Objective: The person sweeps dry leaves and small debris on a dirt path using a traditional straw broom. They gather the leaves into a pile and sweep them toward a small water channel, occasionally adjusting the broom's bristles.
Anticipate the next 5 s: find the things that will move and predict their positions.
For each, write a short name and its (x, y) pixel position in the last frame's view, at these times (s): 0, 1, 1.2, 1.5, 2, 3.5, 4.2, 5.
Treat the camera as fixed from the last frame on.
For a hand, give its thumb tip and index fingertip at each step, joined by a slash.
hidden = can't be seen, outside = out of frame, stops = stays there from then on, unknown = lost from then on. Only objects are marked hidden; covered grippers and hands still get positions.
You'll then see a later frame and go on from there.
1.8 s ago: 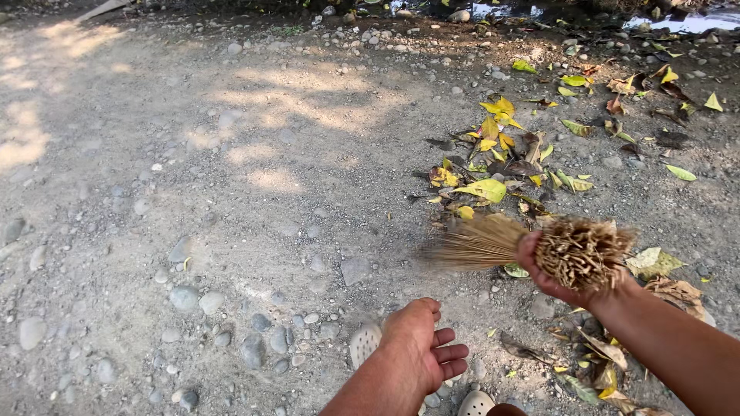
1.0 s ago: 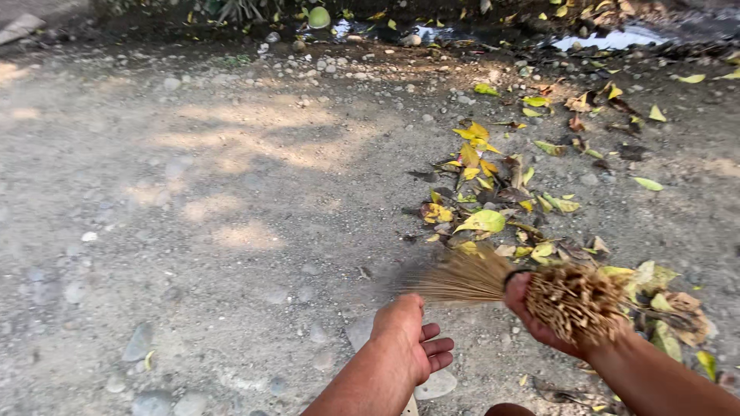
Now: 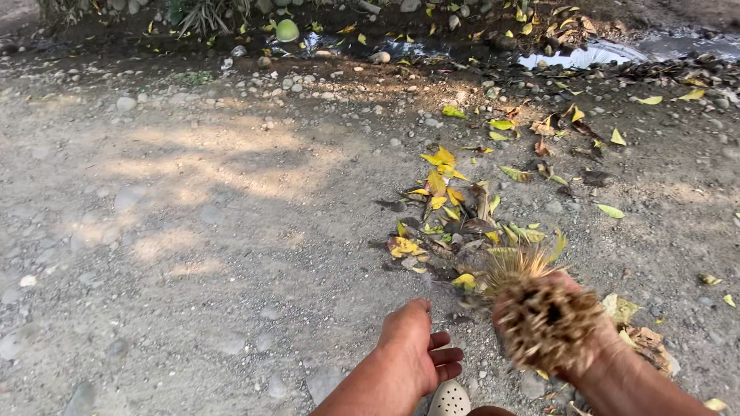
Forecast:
straw broom with black band: (534, 303) (539, 284) (578, 297) (453, 237) (499, 235) (486, 168) (561, 189) (496, 144)
left hand: (425, 305)/(429, 318) (453, 281)/(455, 299) (442, 277)/(442, 297) (413, 251)/(415, 269) (389, 230)/(390, 246) (384, 197)/(389, 220) (439, 170)/(438, 191) (405, 150)/(410, 174)
right hand: (542, 285)/(521, 290) (579, 270)/(562, 266) (584, 280)/(564, 283) (471, 231)/(450, 240) (507, 219)/(489, 221) (497, 149)/(484, 157) (578, 181)/(561, 169) (501, 128)/(485, 129)

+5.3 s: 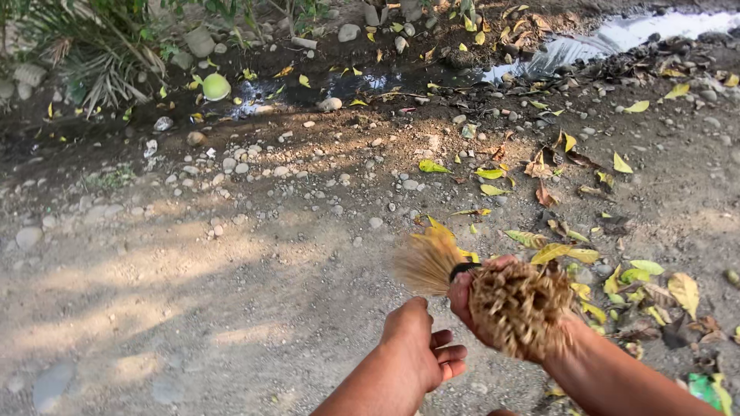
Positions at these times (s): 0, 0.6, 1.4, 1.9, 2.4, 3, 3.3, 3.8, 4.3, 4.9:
straw broom with black band: (469, 275) (488, 283) (483, 208) (527, 196) (459, 164) (428, 131) (467, 150) (432, 109) (505, 108) (570, 114)
left hand: (422, 302)/(432, 320) (406, 282)/(412, 302) (412, 224)/(419, 243) (428, 216)/(433, 239) (420, 173)/(423, 195) (405, 156)/(410, 174) (392, 152)/(396, 175) (421, 131)/(425, 153) (452, 124)/(454, 143) (473, 115)/(472, 139)
right hand: (491, 263)/(473, 270) (501, 268)/(489, 274) (484, 193)/(478, 193) (534, 174)/(516, 172) (488, 157)/(480, 150) (441, 123)/(425, 129) (485, 148)/(468, 141) (446, 104)/(432, 108) (508, 101)/(493, 104) (570, 107)/(557, 109)

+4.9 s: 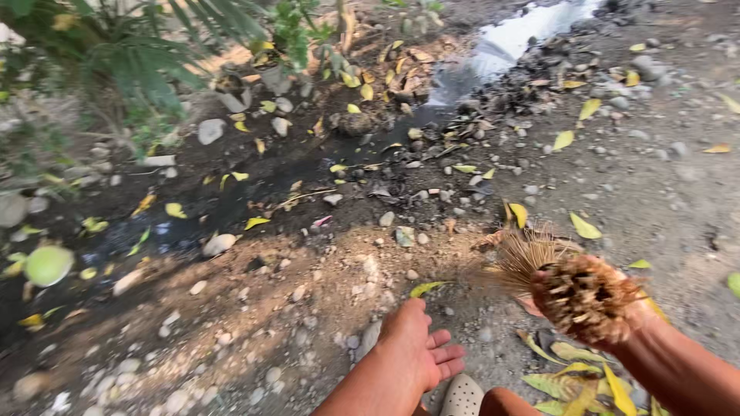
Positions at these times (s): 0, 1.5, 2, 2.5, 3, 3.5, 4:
straw broom with black band: (555, 281) (464, 226) (506, 200) (494, 179) (432, 116) (488, 125) (383, 120)
left hand: (420, 303)/(428, 323) (390, 240)/(398, 260) (410, 203)/(417, 225) (440, 177)/(445, 199) (414, 152)/(427, 165) (454, 120)/(447, 154) (394, 126)/(394, 142)
right hand: (548, 266)/(533, 273) (473, 220)/(445, 230) (523, 191)/(507, 194) (524, 163)/(504, 170) (444, 108)/(428, 124) (486, 122)/(467, 134) (445, 90)/(446, 109)

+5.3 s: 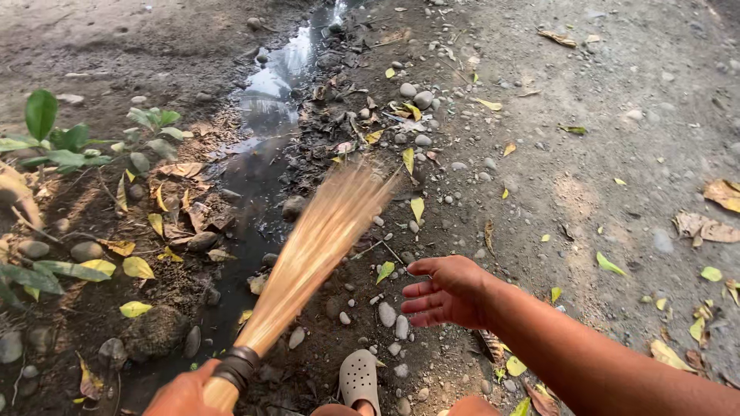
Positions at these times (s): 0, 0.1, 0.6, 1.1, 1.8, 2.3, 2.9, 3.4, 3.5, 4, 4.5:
straw broom with black band: (260, 329) (246, 317) (294, 298) (306, 320) (328, 304) (314, 329) (301, 266) (329, 254) (332, 268) (414, 255) (429, 291)
left hand: (228, 408)/(227, 371) (234, 381)/(228, 357) (264, 366)/(259, 323) (288, 381)/(270, 340) (323, 350)/(307, 337) (339, 351)/(326, 350) (324, 289)/(309, 288) (341, 285)/(326, 285) (357, 287)/(336, 291) (420, 289)/(415, 282) (448, 309)/(437, 315)
right hand: (415, 267)/(411, 272) (412, 265)/(408, 272) (442, 264)/(437, 271) (420, 270)/(417, 277) (433, 273)/(430, 279) (438, 270)/(433, 275) (460, 279)/(457, 284) (493, 285)/(486, 290) (489, 284)/(482, 290) (494, 281)/(485, 286) (520, 292)/(506, 296)

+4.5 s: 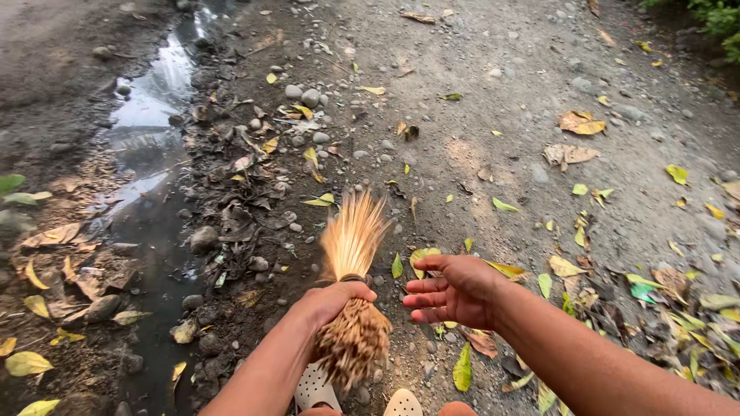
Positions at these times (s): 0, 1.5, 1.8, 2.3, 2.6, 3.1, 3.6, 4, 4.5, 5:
straw broom with black band: (351, 284) (552, 268) (556, 294) (477, 322) (440, 247) (494, 329) (514, 233) (568, 320) (641, 331) (609, 307)
left hand: (371, 295)/(365, 304) (546, 230)/(539, 259) (487, 223)/(482, 241) (401, 212)/(398, 228) (411, 221)/(409, 236) (452, 210)/(452, 229) (459, 188)/(459, 206) (495, 209)/(490, 228) (543, 229)/(539, 247) (568, 251)/(565, 271)
right hand: (424, 261)/(417, 267) (557, 240)/(539, 247) (559, 271)/(544, 275) (490, 282)/(476, 288) (457, 246)/(432, 248) (528, 323)/(506, 318) (538, 237)/(509, 239) (590, 316)/(575, 294) (683, 341)/(628, 332) (657, 322)/(621, 313)

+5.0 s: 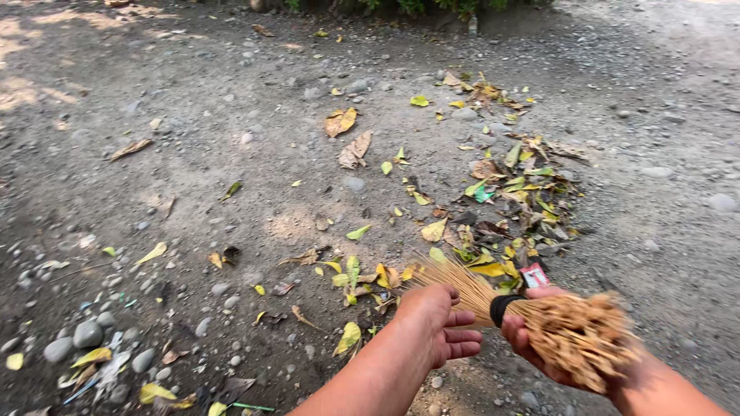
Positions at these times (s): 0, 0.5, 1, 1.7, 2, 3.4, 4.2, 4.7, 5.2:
straw broom with black band: (506, 310) (548, 320) (551, 285) (590, 273) (626, 308) outside outside outside (634, 219)
left hand: (448, 290)/(457, 300) (444, 288)/(450, 301) (450, 282)/(453, 292) (503, 275)/(504, 288) (514, 273)/(514, 284) (615, 252)/(608, 266) (638, 245)/(632, 260) (644, 232)/(640, 247) (599, 224)/(597, 239)
right hand: (535, 294)/(517, 311) (557, 289)/(534, 298) (575, 273)/(550, 300) (638, 266)/(599, 291) (628, 289)/(612, 300) outside outside outside (636, 217)/(627, 232)

